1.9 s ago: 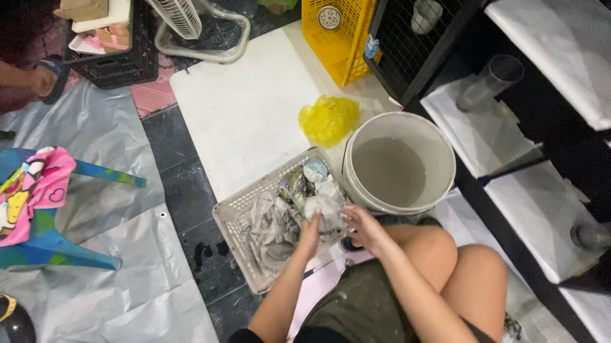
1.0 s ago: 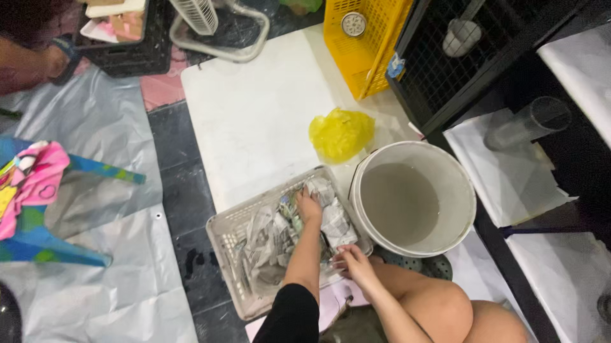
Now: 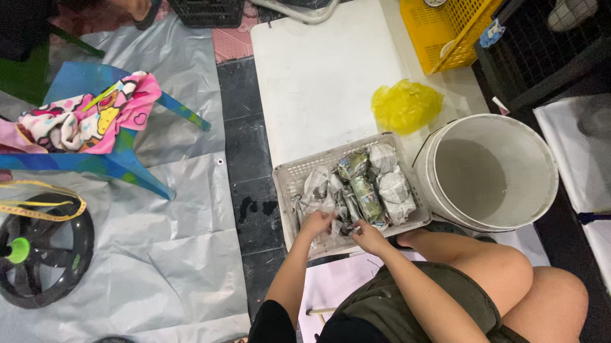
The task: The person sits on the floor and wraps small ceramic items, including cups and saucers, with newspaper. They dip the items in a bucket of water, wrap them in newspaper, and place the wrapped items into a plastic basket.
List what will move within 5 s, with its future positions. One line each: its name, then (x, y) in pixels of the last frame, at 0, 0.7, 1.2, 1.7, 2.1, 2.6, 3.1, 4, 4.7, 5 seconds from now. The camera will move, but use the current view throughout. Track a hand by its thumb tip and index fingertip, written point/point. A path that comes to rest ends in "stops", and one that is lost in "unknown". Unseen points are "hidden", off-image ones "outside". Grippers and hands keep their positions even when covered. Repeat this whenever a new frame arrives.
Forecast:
newspaper sheet with blue headline and photo: (320, 200) (324, 199) (321, 195) (322, 199) (324, 194) (441, 174) (581, 291) (413, 154) (406, 170) (503, 254)
crumpled newspaper sheet with blue logo: hidden hidden hidden hidden hidden (442, 233) (455, 304) (412, 238) (357, 213) (352, 199)
left hand: (334, 216)/(329, 221) (318, 207)/(312, 207) (309, 221)/(299, 200) (310, 222)/(295, 215) (317, 185)/(310, 170) (408, 257)/(400, 238) (492, 294)/(497, 283) (358, 177)/(355, 166) (385, 188)/(390, 175) (508, 314)/(527, 302)
right hand: (352, 235)/(354, 226) (359, 234)/(359, 229) (359, 239)/(361, 232) (360, 243)/(360, 236) (352, 215)/(352, 211) (469, 232)/(460, 218) outside (455, 265)/(451, 255) (435, 229)/(428, 214) (477, 271)/(495, 249)

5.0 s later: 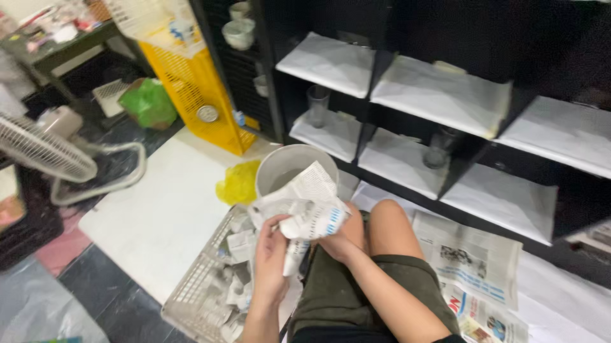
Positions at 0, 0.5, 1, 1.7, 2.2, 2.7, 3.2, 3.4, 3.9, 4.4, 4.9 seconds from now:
newspaper sheet with blue headline and photo: (305, 208) (386, 243) (376, 258) (368, 261) (367, 235) (393, 178) (435, 102) (424, 104) (384, 189) (418, 231) (357, 245)
small brown ceramic cup: hidden hidden hidden hidden hidden outside outside outside (448, 182) (487, 218) (397, 236)
left hand: (282, 229)/(287, 217) (339, 233)/(344, 225) (320, 253)/(308, 231) (366, 254)/(357, 227) (348, 224)/(311, 204) (371, 155)/(367, 131) (428, 53)/(423, 30) (421, 70)/(417, 47) (364, 158)/(365, 142) (380, 203)/(382, 193) (324, 238)/(305, 217)
right hand: (310, 229)/(311, 209) (431, 232)/(433, 218) (416, 253)/(439, 239) (393, 259)/(398, 235) (533, 64)/(556, 41) outside outside outside (450, 194)/(471, 161) (510, 230)/(484, 212) (390, 253)/(402, 221)

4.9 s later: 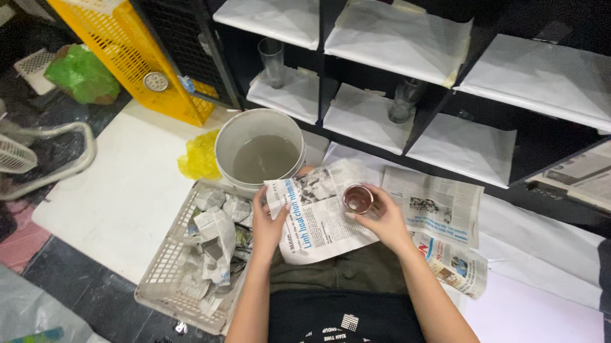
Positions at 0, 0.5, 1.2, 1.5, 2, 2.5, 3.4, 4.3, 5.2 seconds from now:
newspaper sheet with blue headline and photo: (320, 212) (324, 217) (347, 221) (347, 212) (337, 210) (353, 200) (353, 182) (353, 162) (372, 176)
small brown ceramic cup: (358, 199) (335, 207) hidden hidden hidden hidden hidden hidden hidden
left hand: (288, 208)/(267, 189) (284, 209)/(265, 189) (349, 220)/(339, 194) (341, 207)/(326, 184) (332, 202)/(328, 184) (353, 239)/(350, 203) (358, 208)/(355, 190) (339, 185)/(336, 156) (365, 191)/(362, 170)
right hand: (351, 217)/(362, 183) (334, 224)/(339, 192) (350, 225)/(356, 196) (373, 219)/(380, 211) (339, 250)/(338, 212) (363, 217)/(357, 199) (362, 207)/(362, 194) (354, 198)/(355, 183) (402, 164)/(374, 149)

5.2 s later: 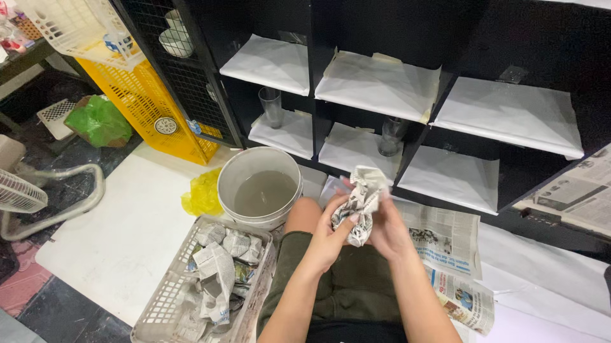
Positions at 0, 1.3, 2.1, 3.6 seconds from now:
newspaper sheet with blue headline and photo: (361, 205) (343, 213) (329, 211) (264, 239)
left hand: (354, 219)/(352, 199) (339, 217)/(338, 195) (325, 215)/(328, 200) (254, 235)/(265, 223)
right hand: (387, 194)/(362, 181) (348, 219)/(352, 187) (343, 218)/(337, 194) (268, 227)/(251, 221)

